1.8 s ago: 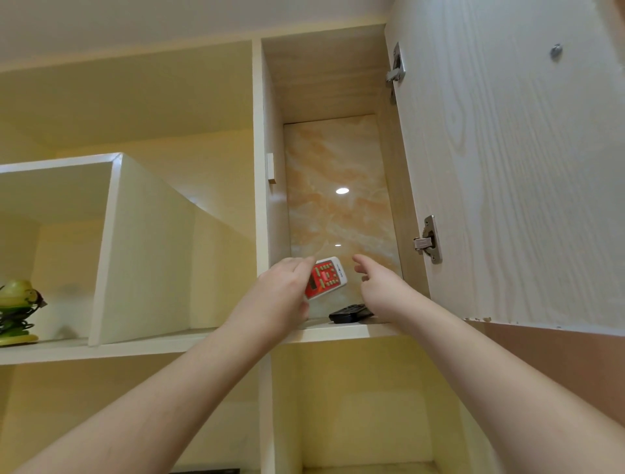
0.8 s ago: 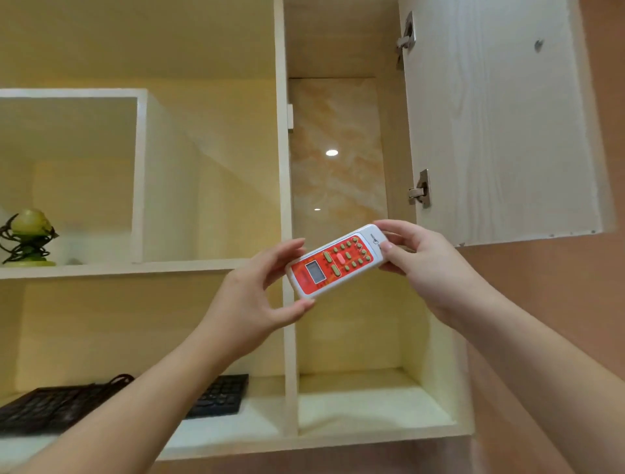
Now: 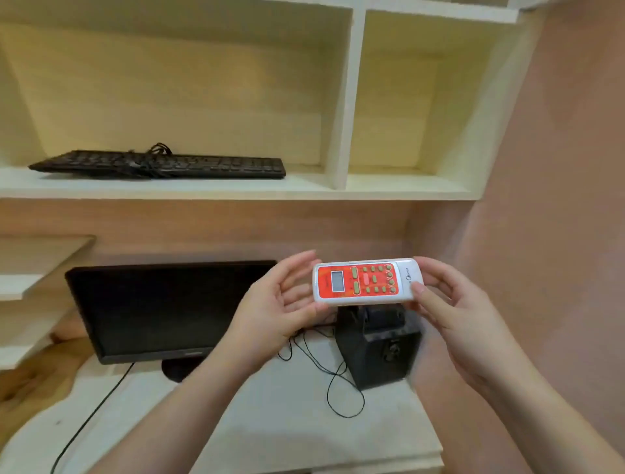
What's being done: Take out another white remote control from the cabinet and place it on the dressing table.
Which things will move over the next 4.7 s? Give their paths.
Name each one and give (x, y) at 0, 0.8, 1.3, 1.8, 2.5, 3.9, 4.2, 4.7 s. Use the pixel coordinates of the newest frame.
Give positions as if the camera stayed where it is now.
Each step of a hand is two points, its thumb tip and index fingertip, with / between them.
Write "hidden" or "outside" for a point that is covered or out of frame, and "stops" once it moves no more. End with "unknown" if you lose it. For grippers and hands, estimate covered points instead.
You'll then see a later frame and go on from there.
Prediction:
white remote control with red face: (367, 281) outside outside outside hidden hidden hidden hidden
left hand: (327, 308)/(317, 256) outside/(363, 455) outside outside unknown
right hand: (412, 284)/(406, 261) outside/(445, 456) outside outside unknown

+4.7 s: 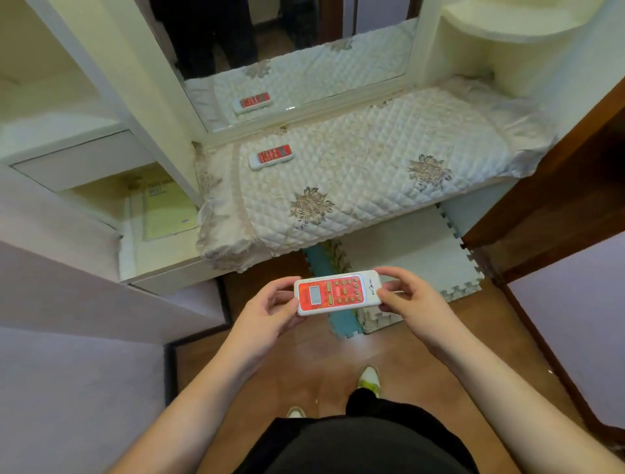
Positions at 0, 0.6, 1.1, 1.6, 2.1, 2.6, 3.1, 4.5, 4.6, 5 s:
white remote control with red face: (338, 292) (314, 237) (271, 200) (276, 175) (275, 174) (274, 179) (279, 186) stops
left hand: (302, 297)/(303, 279) (278, 246)/(278, 234) (235, 205)/(234, 194) (247, 179)/(247, 175) (252, 175)/(253, 176) (253, 176)/(257, 178) (256, 188)/(261, 182) (240, 202)/(229, 187) (236, 211)/(228, 203) (212, 228)/(206, 207)
right hand: (378, 289)/(371, 270) (349, 231)/(342, 217) (304, 195)/(297, 181) (304, 168)/(300, 159) (300, 165)/(294, 163) (299, 170)/(293, 171) (303, 177)/(299, 177) (275, 189)/(285, 191) (270, 198)/(282, 198) (252, 223)/(267, 216)

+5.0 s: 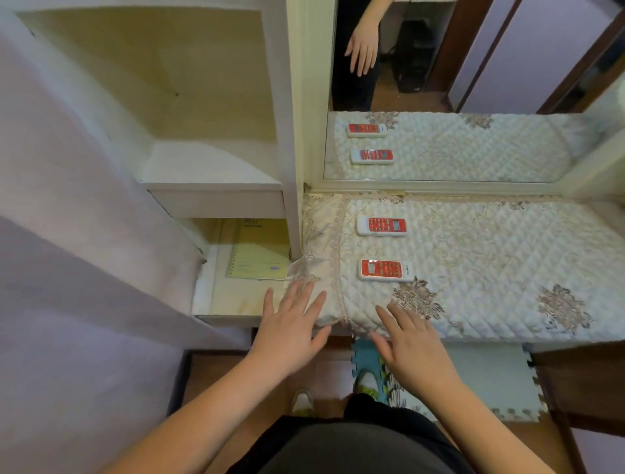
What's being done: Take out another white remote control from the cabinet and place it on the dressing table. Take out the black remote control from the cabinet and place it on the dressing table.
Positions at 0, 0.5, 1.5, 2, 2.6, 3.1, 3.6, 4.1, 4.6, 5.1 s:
left hand: (327, 323)/(321, 287) (330, 355)/(316, 319) outside unknown
right hand: (374, 334)/(383, 321) (376, 345)/(374, 315) outside unknown

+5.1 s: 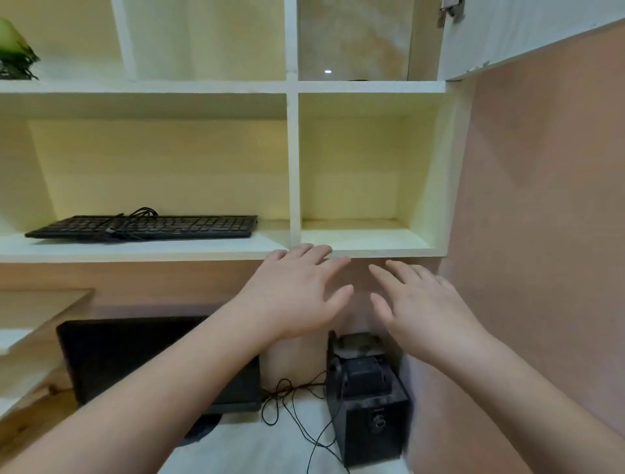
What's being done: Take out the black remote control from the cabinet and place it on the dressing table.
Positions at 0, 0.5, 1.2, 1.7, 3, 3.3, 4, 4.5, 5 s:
black remote control: hidden (354, 82) (354, 82) (354, 82) (364, 88) (355, 77) (354, 10) (338, 5) (315, 74)
left hand: (353, 281)/(353, 247) (319, 170)/(328, 143) (365, 66)/(368, 35) (362, 56)/(353, 49) (368, 83)/(356, 64) (351, 82)/(349, 46) (349, 24)/outside (316, 25)/outside (280, 103)/(276, 56)
right hand: (369, 289)/(369, 255) (346, 177)/(348, 142) (401, 74)/(391, 53) (395, 56)/(375, 37) (376, 91)/(376, 95) (374, 84)/(369, 92) (385, 12)/(377, 13) (395, 17)/outside (399, 94)/(398, 69)

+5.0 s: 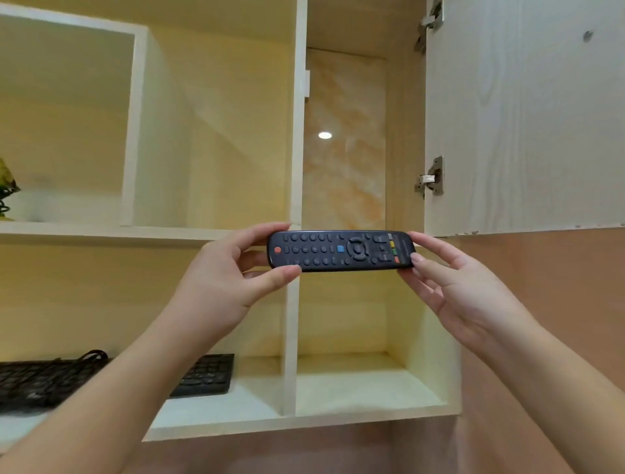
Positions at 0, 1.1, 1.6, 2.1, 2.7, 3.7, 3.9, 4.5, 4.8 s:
black remote control: (341, 250) outside hidden hidden hidden hidden hidden hidden hidden
left hand: (302, 274)/(296, 227) outside unknown

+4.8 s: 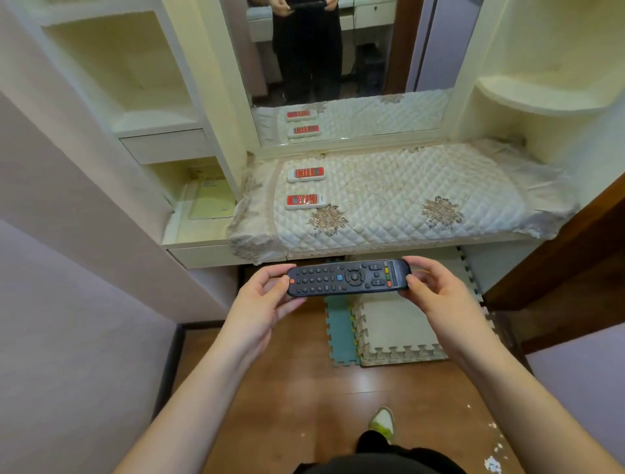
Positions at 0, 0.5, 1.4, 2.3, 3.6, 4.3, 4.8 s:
black remote control: (348, 278) (359, 229) (387, 182) (385, 172) (364, 181) (364, 174) (364, 174)
left hand: (286, 279)/(294, 270) (308, 231)/(312, 223) (346, 184)/(352, 178) (350, 172)/(356, 169) (338, 178)/(337, 178) (343, 170)/(340, 170) (346, 188)/(345, 178)
right hand: (407, 276)/(401, 259) (408, 227)/(403, 211) (426, 182)/(423, 169) (415, 175)/(413, 166) (395, 180)/(394, 178) (395, 173)/(390, 176) (382, 178)/(390, 190)

